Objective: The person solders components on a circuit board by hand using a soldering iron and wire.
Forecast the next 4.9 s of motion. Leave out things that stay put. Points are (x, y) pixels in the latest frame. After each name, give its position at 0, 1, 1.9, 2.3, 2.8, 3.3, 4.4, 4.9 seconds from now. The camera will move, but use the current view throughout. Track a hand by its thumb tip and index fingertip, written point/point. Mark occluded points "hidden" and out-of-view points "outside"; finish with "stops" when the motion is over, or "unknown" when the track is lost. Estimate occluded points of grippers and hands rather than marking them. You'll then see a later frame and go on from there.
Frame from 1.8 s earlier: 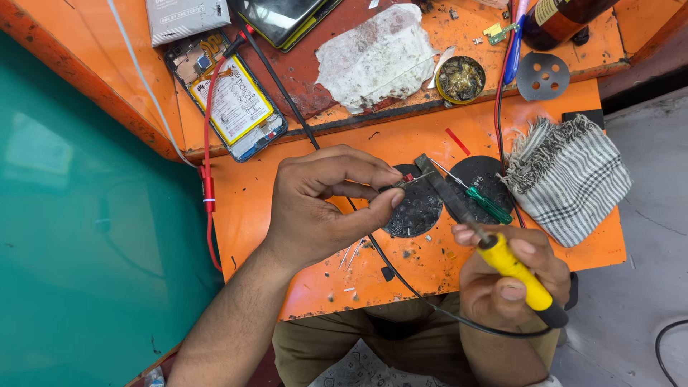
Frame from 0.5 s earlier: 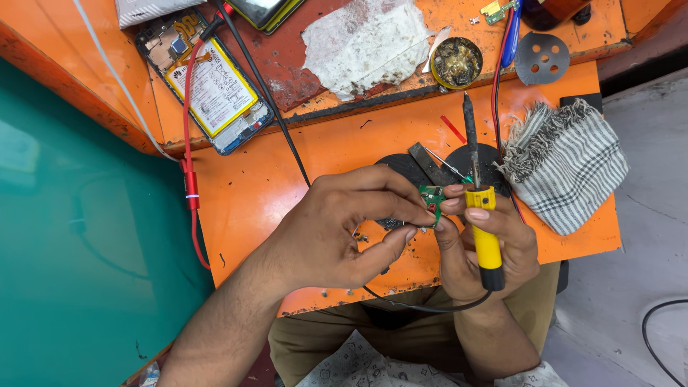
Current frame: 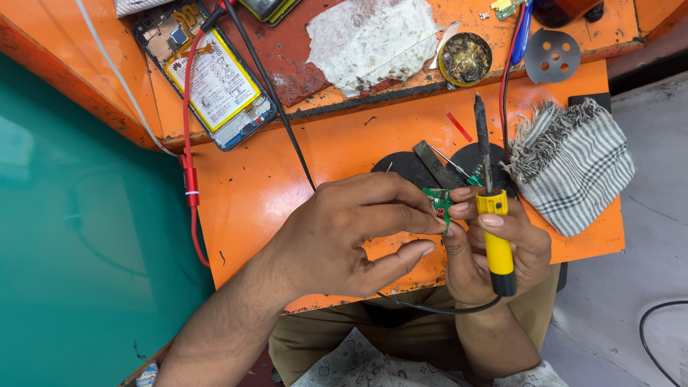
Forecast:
yellow soldering iron: (492, 204) (476, 202) (492, 212) (485, 219) (489, 224) (478, 221) (483, 221) (483, 230)
small green circuit board: (439, 204) (433, 208) (445, 205) (442, 201) (448, 198) (441, 195) (439, 201) (448, 193)
left hand: (420, 252)/(429, 231) (412, 209)/(417, 210) (428, 225)/(437, 218) (427, 227)/(436, 220) (428, 225)/(430, 218) (429, 221)/(431, 217) (421, 223)/(425, 216) (422, 225)/(427, 218)
right hand: (446, 228)/(489, 217) (437, 221)/(468, 213) (446, 232)/(495, 222) (443, 235)/(487, 227) (441, 235)/(482, 231) (432, 234)/(463, 229) (443, 232)/(481, 225) (429, 243)/(475, 240)

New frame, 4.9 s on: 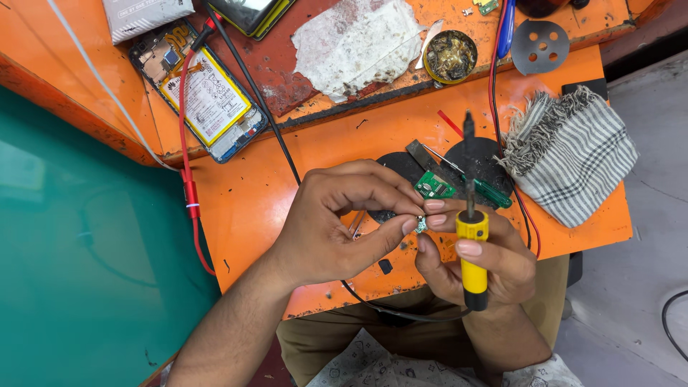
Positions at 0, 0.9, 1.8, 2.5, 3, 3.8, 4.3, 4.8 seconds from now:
yellow soldering iron: (472, 225) (479, 229) (488, 234) (481, 237) (494, 226) (508, 235) (452, 245) (451, 243)
small green circuit board: (433, 190) (434, 208) (431, 214) (426, 235) (432, 229) (396, 197) (372, 166) (370, 168)
left hand: (408, 223)/(413, 216) (409, 235)/(412, 224) (412, 244)/(410, 232) (412, 249)/(396, 242) (410, 251)/(422, 229) (395, 213)/(388, 192) (367, 181)/(357, 159) (371, 185)/(360, 163)
right hand: (421, 240)/(462, 236) (431, 239)/(466, 242) (468, 257)/(471, 256) (478, 257)/(457, 237) (446, 243)/(485, 230) (493, 273)/(520, 250) (458, 263)/(463, 228) (459, 260)/(474, 234)

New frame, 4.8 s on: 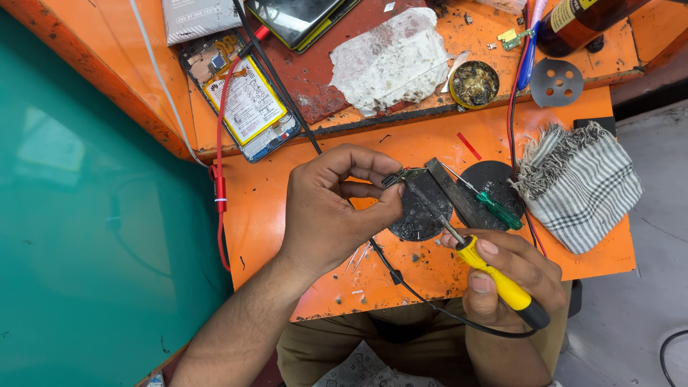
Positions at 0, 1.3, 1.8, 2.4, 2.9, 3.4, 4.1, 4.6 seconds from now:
yellow soldering iron: (471, 252) (468, 250) (472, 260) (476, 271) (479, 280) stops
left hand: (400, 192)/(391, 171) (398, 191)/(390, 170) (396, 198)/(391, 181) (393, 213)/(389, 195) (394, 211)/(389, 203) (393, 212)/(393, 204) stops
right hand: (478, 268)/(492, 244) (474, 267)/(482, 243) (481, 281)/(489, 257) (491, 290)/(494, 270) (495, 303)/(496, 279) stops

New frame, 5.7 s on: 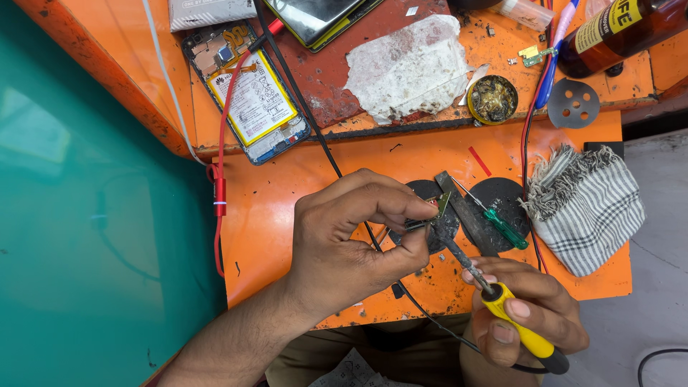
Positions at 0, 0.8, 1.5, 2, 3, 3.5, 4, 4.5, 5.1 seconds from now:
yellow soldering iron: (496, 298) (496, 305) (499, 307) (499, 309) (576, 287) (537, 257) (519, 255) stops
small green circuit board: (441, 207) (428, 206) (430, 206) (429, 205) (436, 207) (467, 236) (470, 240) stops
left hand: (418, 233)/(425, 207) (417, 233)/(424, 228) (421, 236)/(425, 232) (421, 233)/(426, 232) (430, 239)/(438, 235) (459, 262)/(465, 262) (456, 266)/(462, 252) (453, 270)/(459, 257) (456, 273)/(460, 259)
right hand: (509, 319)/(513, 301) (511, 332)/(514, 308) (514, 338)/(516, 313) (513, 342)/(518, 314) (556, 345)/(583, 313) (464, 273)/(523, 270) (467, 266)/(503, 266) (456, 262)/(495, 270) (459, 260)/(495, 270)

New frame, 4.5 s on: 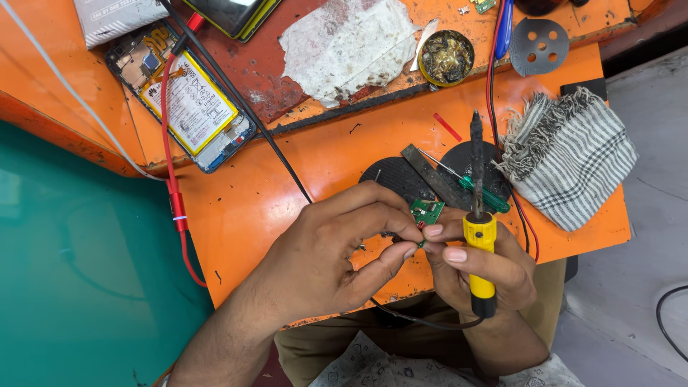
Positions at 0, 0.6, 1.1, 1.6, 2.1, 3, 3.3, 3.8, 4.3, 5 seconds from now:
yellow soldering iron: (479, 228) (483, 226) (481, 220) (490, 232) (517, 272) (510, 260) (512, 258) (505, 248) (510, 237) (499, 249)
small green circuit board: (426, 216) (430, 218) (429, 219) (432, 223) (445, 236) (440, 231) (441, 230) (437, 229) stops
left hand: (409, 252)/(414, 236) (412, 254)/(415, 239) (408, 242)/(412, 232) (411, 248)/(415, 238) (422, 274)/(424, 258) (423, 269)/(423, 253) (426, 270)/(426, 253) (424, 265)/(421, 248) (421, 272)/(429, 247) (417, 269)/(417, 253)
right hand: (423, 238)/(456, 243) (425, 236)/(457, 244) (428, 242)/(462, 238) (429, 248)/(467, 251) (439, 265)/(486, 291) (434, 260)/(482, 273) (433, 264)/(487, 273) (435, 252)/(481, 261) (444, 254)/(488, 251) (434, 255)/(475, 262)

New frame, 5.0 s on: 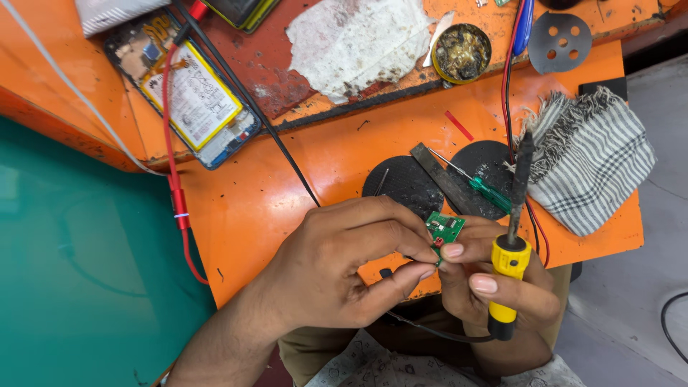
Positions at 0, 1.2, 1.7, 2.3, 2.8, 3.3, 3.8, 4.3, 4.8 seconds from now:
yellow soldering iron: (511, 253) (495, 212) (516, 224) (487, 281) (477, 280) (478, 281) (479, 281) (480, 283) (484, 283)
small green circuit board: (443, 231) (437, 221) (419, 206) (395, 191) (396, 194) stops
left hand: (424, 273)/(424, 257) (416, 251)/(419, 235) (404, 229)/(395, 214) (384, 213)/(375, 201) (382, 215)/(376, 200) (384, 219)/(378, 204) (386, 222)/(378, 207) stops
right hand: (441, 257)/(486, 267) (439, 238)/(480, 229) (475, 262)/(506, 238) (522, 316)/(513, 276) (514, 309)/(500, 269) (517, 310)/(499, 271) (519, 310)/(503, 271) (518, 313)/(506, 275) (523, 316)/(513, 276)

